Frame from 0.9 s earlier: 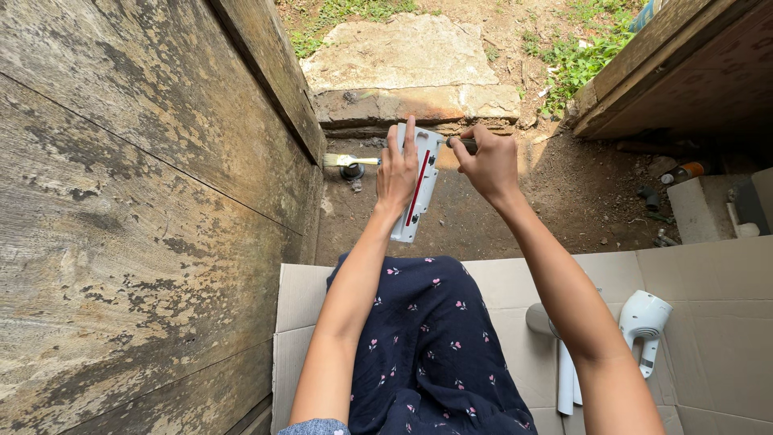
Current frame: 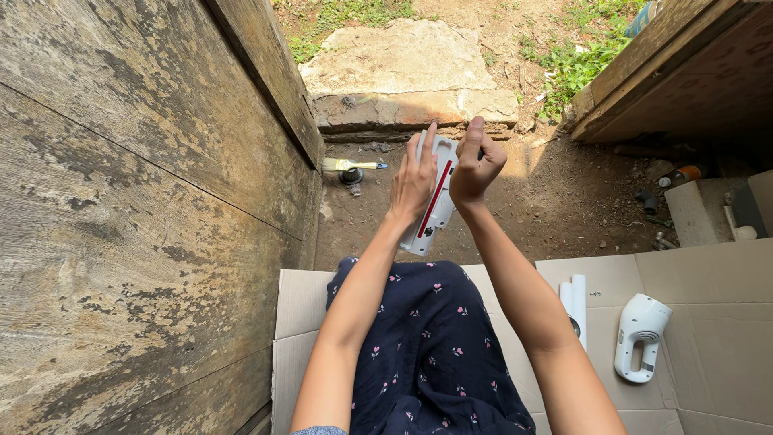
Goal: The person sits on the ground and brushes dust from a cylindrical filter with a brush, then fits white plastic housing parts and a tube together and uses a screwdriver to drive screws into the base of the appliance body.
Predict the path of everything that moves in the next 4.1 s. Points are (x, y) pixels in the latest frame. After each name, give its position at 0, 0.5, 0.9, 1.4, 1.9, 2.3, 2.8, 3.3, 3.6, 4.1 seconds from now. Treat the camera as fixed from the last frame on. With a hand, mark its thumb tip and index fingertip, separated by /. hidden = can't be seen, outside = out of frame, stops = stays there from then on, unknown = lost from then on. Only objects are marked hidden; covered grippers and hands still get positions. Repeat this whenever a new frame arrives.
white vacuum floor head with red strip: (430, 196) (416, 186) (409, 182) (400, 183) (399, 185) (398, 187) (407, 187) (440, 196) (462, 202) (509, 241)
black-handled screwdriver: (455, 147) (455, 147) (457, 149) (442, 151) (438, 155) (434, 152) (464, 140) (496, 140) (524, 153) (586, 253)
left hand: (436, 155)/(432, 125) (408, 151)/(412, 118) (404, 150)/(415, 117) (388, 154)/(401, 120) (386, 155)/(403, 124) (388, 156)/(395, 124) (402, 151)/(394, 124) (438, 165)/(438, 136) (465, 181)/(455, 154) (529, 217)/(528, 204)
right hand: (479, 124)/(464, 159) (460, 158)/(464, 148) (467, 157)/(472, 147) (445, 157)/(457, 160) (459, 162)/(459, 164) (448, 155)/(450, 153) (463, 150)/(478, 160) (461, 167)/(473, 157) (487, 177)/(503, 169) (578, 252)/(578, 257)

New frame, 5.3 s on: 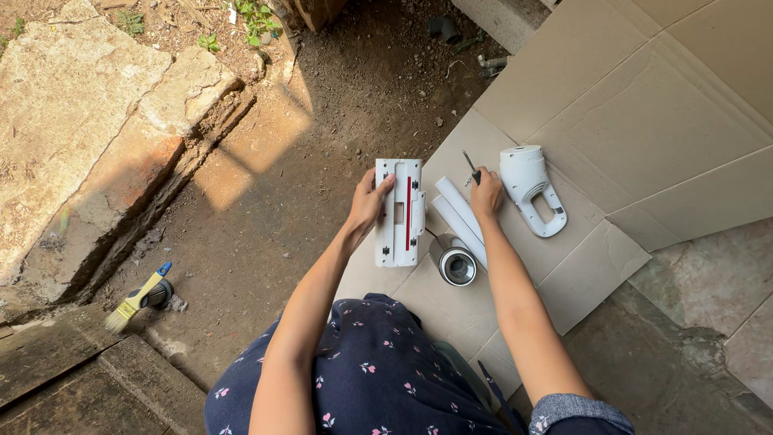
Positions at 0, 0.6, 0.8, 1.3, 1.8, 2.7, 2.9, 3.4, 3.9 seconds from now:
white vacuum floor head with red strip: (399, 213) (392, 206) (379, 202) (317, 216) (265, 247) (250, 249) (245, 249) (241, 238) (227, 236)
black-handled screwdriver: (475, 173) (472, 155) (452, 129) (350, 141) (241, 198) (191, 215) (175, 214) (162, 210) (149, 245)
left hand: (394, 172)/(392, 165) (384, 167)/(382, 157) (362, 164)/(363, 149) (285, 187)/(280, 164) (231, 225)/(211, 202) (206, 226)/(179, 205) (201, 226)/(177, 205) (183, 221)/(172, 199) (173, 223)/(154, 208)
right hand: (471, 168)/(474, 160) (461, 146)/(468, 146) (420, 134)/(419, 129) (315, 169)/(313, 161) (215, 228)/(209, 220) (180, 231)/(172, 222) (171, 231)/(165, 220) (191, 219)/(153, 191) (184, 243)/(146, 233)

